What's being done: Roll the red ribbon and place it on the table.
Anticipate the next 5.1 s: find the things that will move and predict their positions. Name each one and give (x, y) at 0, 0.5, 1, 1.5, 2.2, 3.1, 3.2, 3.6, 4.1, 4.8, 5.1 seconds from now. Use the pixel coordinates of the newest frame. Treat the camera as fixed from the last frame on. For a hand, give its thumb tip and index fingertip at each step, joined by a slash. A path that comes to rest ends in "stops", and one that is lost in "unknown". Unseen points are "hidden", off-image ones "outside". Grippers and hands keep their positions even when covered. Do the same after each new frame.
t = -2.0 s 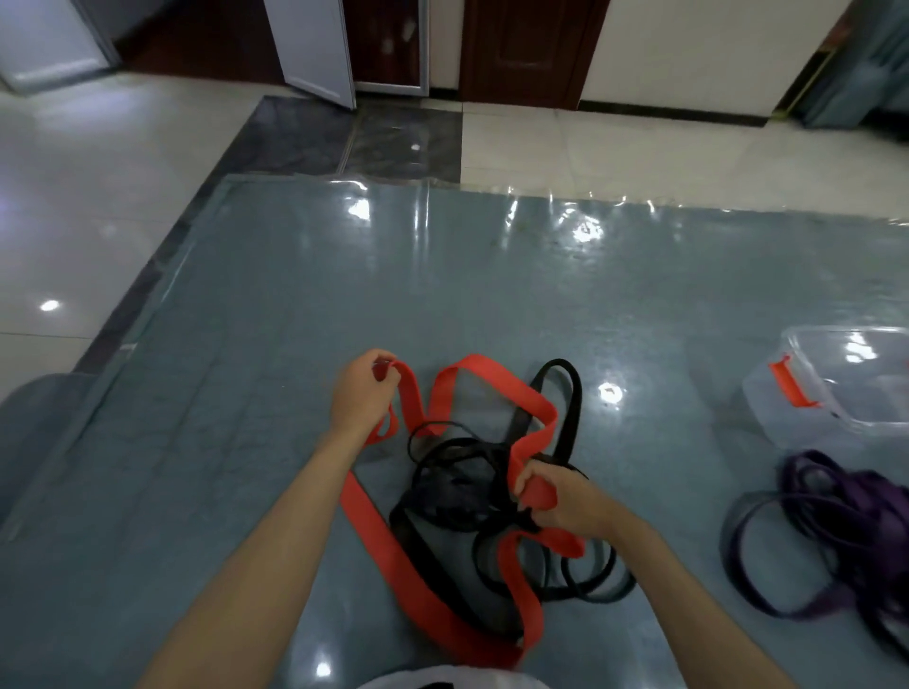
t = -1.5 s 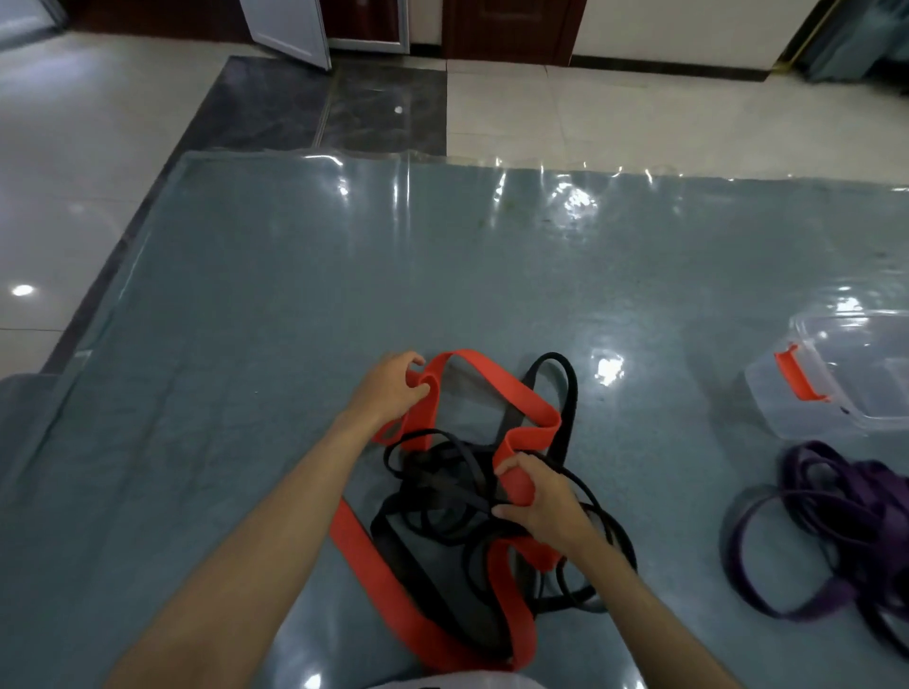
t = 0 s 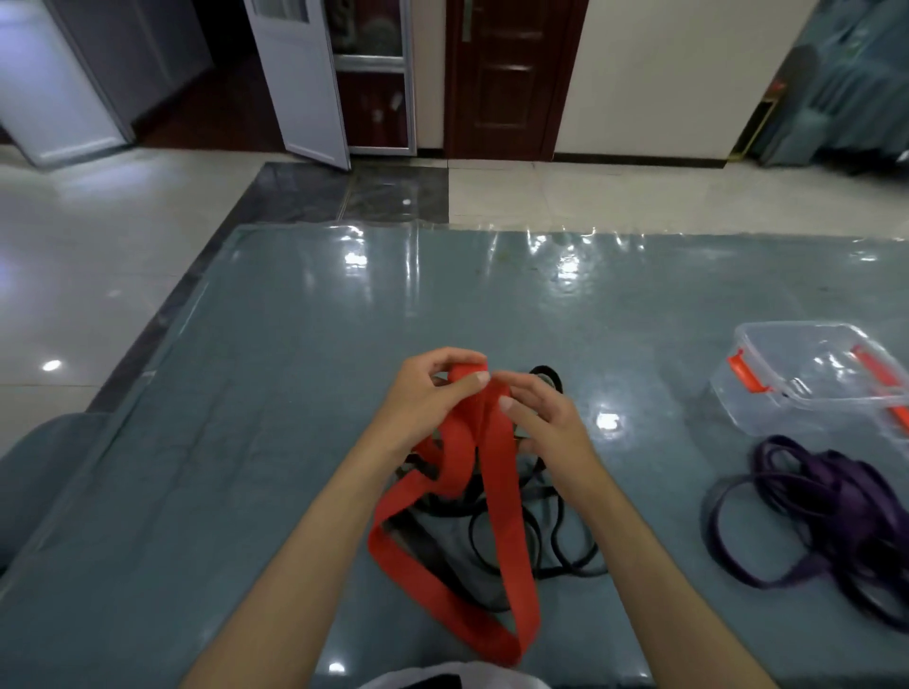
red ribbon: (469, 483) (426, 447) (406, 368) (396, 289) (510, 318) (876, 391) outside outside outside outside outside
left hand: (482, 379)/(485, 363) (439, 317)/(416, 276) (434, 390)/(418, 378) (412, 239)/(392, 193) (550, 157)/(533, 119) (794, 415)/(744, 329) (853, 455)/(804, 363) outside/(890, 396) outside outside outside
right hand: (500, 397)/(494, 375) (432, 341)/(446, 298) (382, 237)/(396, 174) (477, 299)/(491, 247) (470, 356)/(487, 305) outside outside outside outside outside outside

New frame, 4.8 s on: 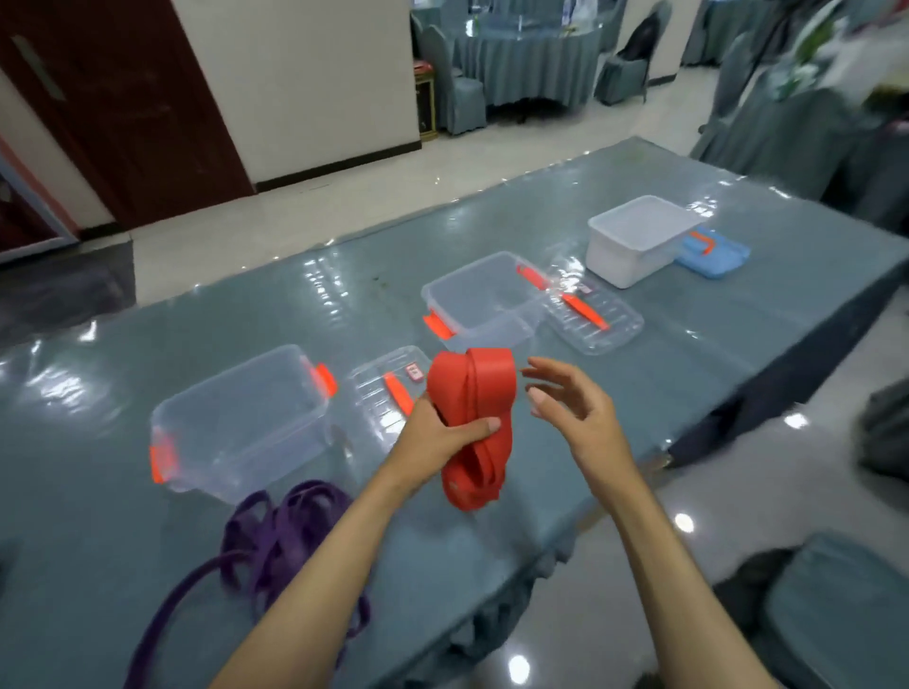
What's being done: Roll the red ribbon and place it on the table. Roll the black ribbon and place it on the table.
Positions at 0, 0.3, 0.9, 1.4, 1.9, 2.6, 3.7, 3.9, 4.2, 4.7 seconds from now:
red ribbon: (473, 423) (596, 394) (708, 322) (759, 303) (728, 292) (731, 285) hidden hidden hidden hidden
left hand: (496, 425)/(484, 395) (610, 373)/(587, 356) (710, 308)/(656, 286) (764, 296)/(716, 270) (739, 293)/(690, 273) (735, 295)/(706, 284) (630, 535)/(600, 539) (574, 591)/(541, 596) outside outside
right hand: (530, 394)/(528, 365) (607, 405)/(604, 377) (702, 315)/(707, 305) (744, 290)/(738, 284) (717, 283)/(707, 277) (746, 278)/(731, 279) (600, 424)/(584, 433) (540, 469)/(524, 478) (418, 547)/(402, 552) outside

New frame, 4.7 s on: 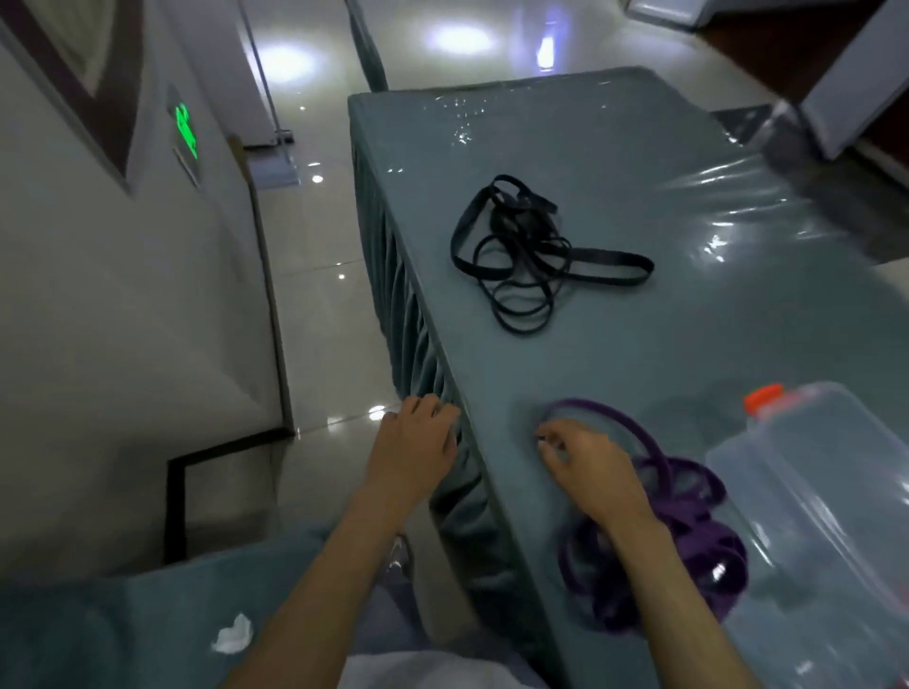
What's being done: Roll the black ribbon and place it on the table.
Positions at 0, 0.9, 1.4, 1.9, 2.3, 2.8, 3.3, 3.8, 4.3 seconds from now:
black ribbon: (528, 249) (528, 249) (522, 249) (530, 233) (527, 236) (527, 249) (507, 243) (499, 233) (480, 226)
left hand: (449, 430)/(452, 408) (460, 231)/(468, 224) (500, 244)/(538, 215) (501, 204)/(531, 198) (507, 205)/(536, 192) (504, 215)/(539, 213) (493, 207)/(508, 200) (489, 207)/(522, 191) (477, 204)/(517, 183)
right hand: (543, 444)/(542, 436) (530, 274)/(554, 265) (523, 278)/(567, 258) (555, 266)/(562, 258) (574, 269)/(593, 257) (587, 262)/(594, 269) (527, 270)/(528, 280) (471, 247)/(515, 256) (455, 220)/(497, 226)

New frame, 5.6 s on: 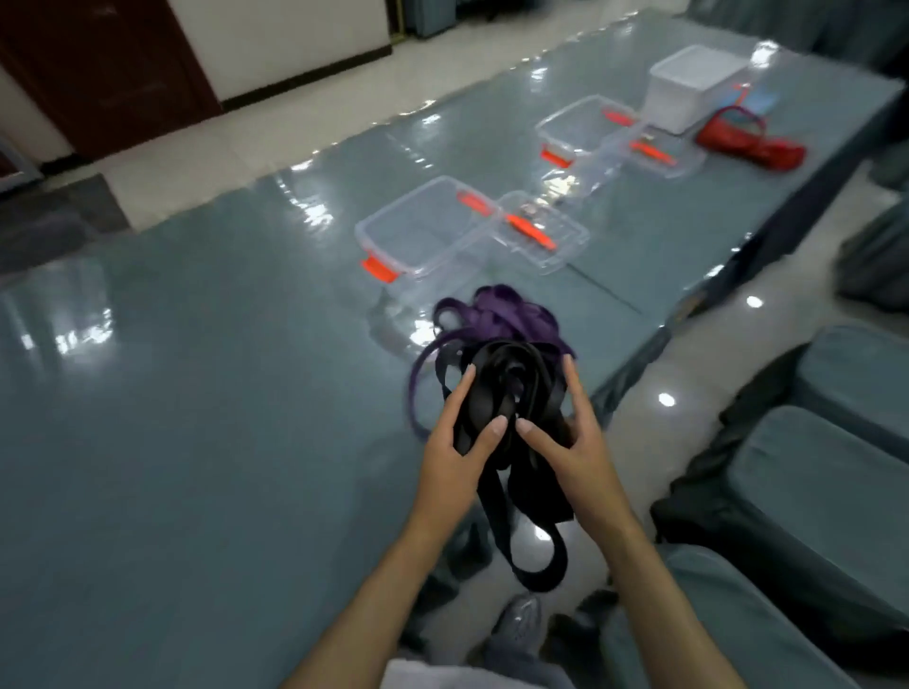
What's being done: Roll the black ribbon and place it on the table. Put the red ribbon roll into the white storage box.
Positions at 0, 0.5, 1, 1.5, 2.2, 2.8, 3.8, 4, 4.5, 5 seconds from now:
red ribbon: (747, 143) (747, 143) (747, 143) (747, 143) (747, 143) (747, 143) (747, 143) (751, 142) (758, 134) (784, 108)
black ribbon: (511, 426) (699, 359) (754, 266) (763, 191) (674, 190) (647, 220) (641, 226) stops
left hand: (504, 418)/(476, 366) (715, 337)/(693, 291) (764, 234)/(748, 207) (775, 163)/(756, 141) (692, 162)/(661, 150) (661, 200)/(634, 193) (744, 144)/(730, 145) (755, 139)/(734, 138) (773, 121)/(736, 109) (802, 66)/(774, 64)
right hand: (518, 420)/(569, 354) (722, 349)/(772, 304) (781, 243)/(811, 215) (785, 168)/(802, 144) (698, 166)/(679, 147) (680, 190)/(651, 171) (778, 122)/(778, 115) (762, 125)/(771, 116) (773, 93)/(768, 94) (783, 69)/(772, 59)

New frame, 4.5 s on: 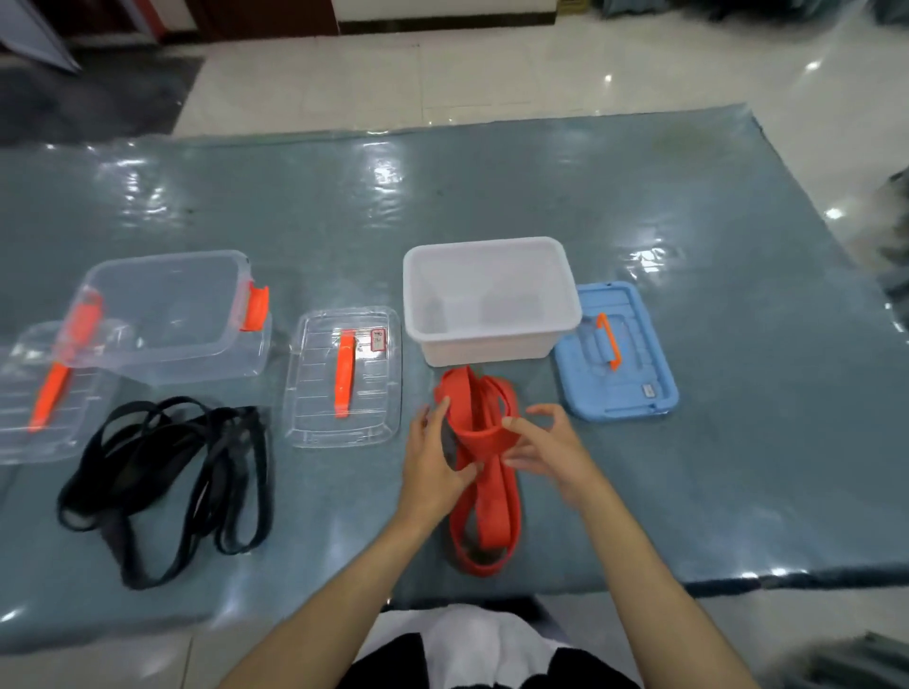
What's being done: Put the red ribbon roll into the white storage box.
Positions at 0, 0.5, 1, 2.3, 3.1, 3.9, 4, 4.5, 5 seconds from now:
red ribbon: (483, 462) (487, 468) (480, 458) (457, 460) (417, 408) (467, 429) (470, 427) (456, 407) (462, 406)
left hand: (481, 468)/(445, 404) (485, 436)/(462, 390) (455, 379)/(432, 368) (438, 336)/(403, 300) (394, 214)/(363, 162) (434, 312)/(435, 278) (434, 297)/(431, 263) (468, 277)/(437, 228) (494, 295)/(461, 245)
right hand: (501, 426)/(525, 414) (511, 404)/(499, 374) (504, 348)/(491, 330) (540, 421)/(522, 400) (412, 228)/(411, 129) (467, 295)/(456, 219) (471, 300)/(465, 235) (450, 266)/(464, 218) (480, 236)/(459, 234)

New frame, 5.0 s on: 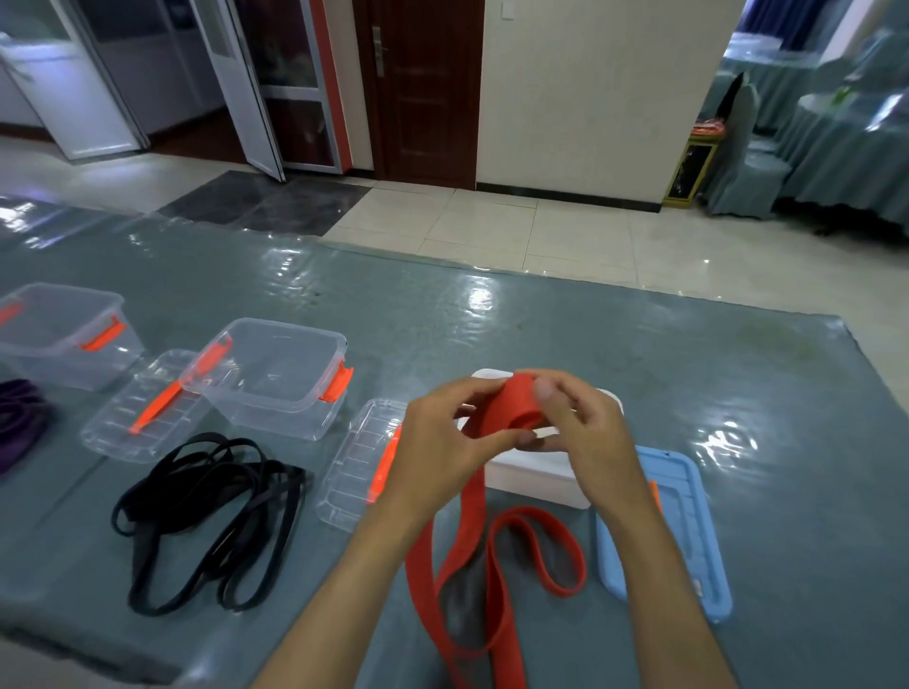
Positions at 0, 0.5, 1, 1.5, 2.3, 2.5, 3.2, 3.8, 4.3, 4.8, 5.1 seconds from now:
red ribbon: (483, 526) (481, 525) (482, 513) (485, 525) (491, 518) (500, 513) (486, 507) (486, 520) (484, 516) (488, 510) (490, 500)
left hand: (536, 432)/(517, 383) (534, 432)/(517, 387) (535, 395)/(512, 355) (517, 409)/(502, 381) (524, 384)/(516, 351) (509, 384)/(510, 354) (494, 366)/(489, 340) (509, 379)/(498, 371) (509, 381)/(487, 350) (499, 369)/(504, 342) (516, 385)/(509, 357)
right hand: (535, 380)/(518, 373) (539, 396)/(544, 388) (534, 380)/(519, 387) (540, 382)/(513, 396) (559, 380)/(560, 362) (552, 375)/(555, 359) (512, 387)/(523, 373) (519, 394)/(535, 360) (510, 405)/(527, 374) (521, 378)/(539, 367) (536, 361)/(554, 342)

